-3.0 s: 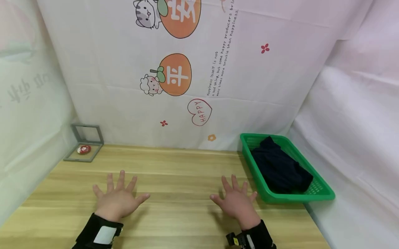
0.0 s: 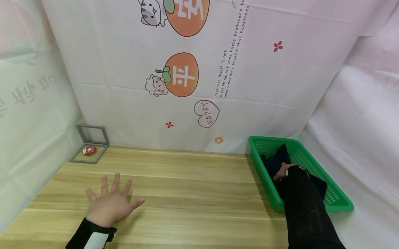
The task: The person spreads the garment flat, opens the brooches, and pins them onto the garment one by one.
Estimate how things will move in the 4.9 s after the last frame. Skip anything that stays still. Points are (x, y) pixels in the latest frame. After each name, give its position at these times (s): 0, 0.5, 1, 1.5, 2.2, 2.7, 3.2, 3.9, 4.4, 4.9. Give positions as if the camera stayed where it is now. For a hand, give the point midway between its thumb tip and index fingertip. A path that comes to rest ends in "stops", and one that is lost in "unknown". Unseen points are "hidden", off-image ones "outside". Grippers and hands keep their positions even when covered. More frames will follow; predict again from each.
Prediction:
navy button-up shirt: hidden hidden (280, 168) (280, 143) (232, 133) (184, 194) (183, 193) (185, 204) (172, 195) (161, 190)
left hand: (141, 190) (142, 191) (143, 189) (142, 193) (142, 193) (143, 194) (169, 199) (166, 212) (137, 204) (133, 189)

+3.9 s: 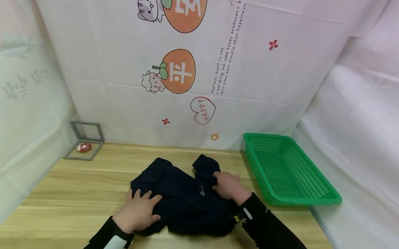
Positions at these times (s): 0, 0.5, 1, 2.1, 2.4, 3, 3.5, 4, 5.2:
navy button-up shirt: (183, 199) (170, 191) (160, 186) (142, 186) (132, 188) (160, 183) (176, 193) (170, 190) (159, 194)
left hand: (164, 207) (134, 200) (130, 186) (184, 185) (169, 173) (157, 159) (142, 151) (118, 155) (140, 203)
right hand: (217, 180) (237, 156) (236, 152) (203, 171) (197, 179) (207, 176) (237, 162) (225, 158) (220, 168)

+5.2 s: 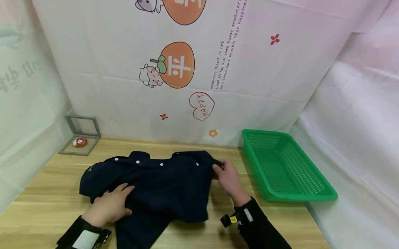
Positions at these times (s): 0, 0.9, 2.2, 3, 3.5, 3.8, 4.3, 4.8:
navy button-up shirt: (157, 190) (165, 189) (171, 191) (169, 178) (169, 176) stops
left hand: (137, 199) (137, 200) (143, 213) (145, 209) (148, 207) (149, 205) (147, 193) (145, 180)
right hand: (219, 165) (231, 164) (208, 211) (206, 188) (203, 183) (203, 182) (191, 196) (169, 196)

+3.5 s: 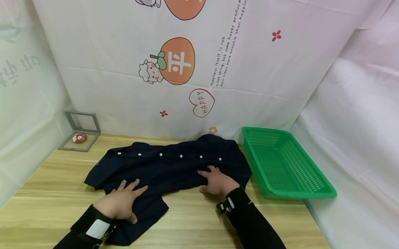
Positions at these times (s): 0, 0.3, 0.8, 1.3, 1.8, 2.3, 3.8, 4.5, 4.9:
navy button-up shirt: (168, 173) (169, 173) (168, 173) (166, 172) (165, 176) (166, 178) (165, 181) (168, 186) (169, 190)
left hand: (148, 204) (148, 202) (146, 190) (145, 177) (144, 170) (138, 166) (127, 163) stops
right hand: (202, 180) (202, 179) (190, 193) (168, 193) (176, 183) (181, 194) (231, 192) (242, 202) (241, 210)

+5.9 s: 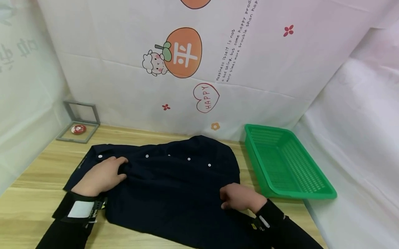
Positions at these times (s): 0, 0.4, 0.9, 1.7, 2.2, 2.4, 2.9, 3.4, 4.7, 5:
navy button-up shirt: (171, 190) (172, 188) (170, 187) (171, 186) (172, 187) (170, 186) (168, 182) (167, 183) (167, 188) (169, 188)
left hand: (131, 169) (134, 172) (138, 176) (145, 171) (137, 190) (127, 194) (98, 189) (93, 190) (96, 184) (115, 174)
right hand: (227, 204) (238, 173) (255, 155) (246, 167) (244, 209) (242, 219) (245, 214) (247, 217) (254, 224) (250, 204)

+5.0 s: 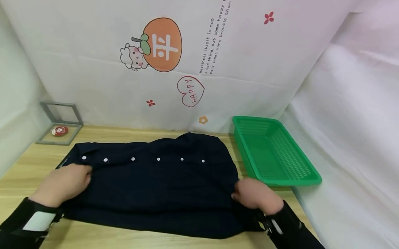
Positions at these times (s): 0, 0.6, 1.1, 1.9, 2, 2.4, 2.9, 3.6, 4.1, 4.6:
navy button-up shirt: (155, 185) (154, 187) (153, 186) (150, 192) (148, 193) (148, 193) (148, 193) (146, 194) (145, 193) (147, 198)
left hand: (98, 174) (128, 155) (124, 154) (139, 173) (139, 177) (140, 185) (142, 175) (128, 188) (130, 180) (125, 172)
right hand: (238, 196) (210, 145) (214, 157) (203, 180) (203, 172) (198, 186) (184, 214) (175, 159) (180, 151) (190, 124)

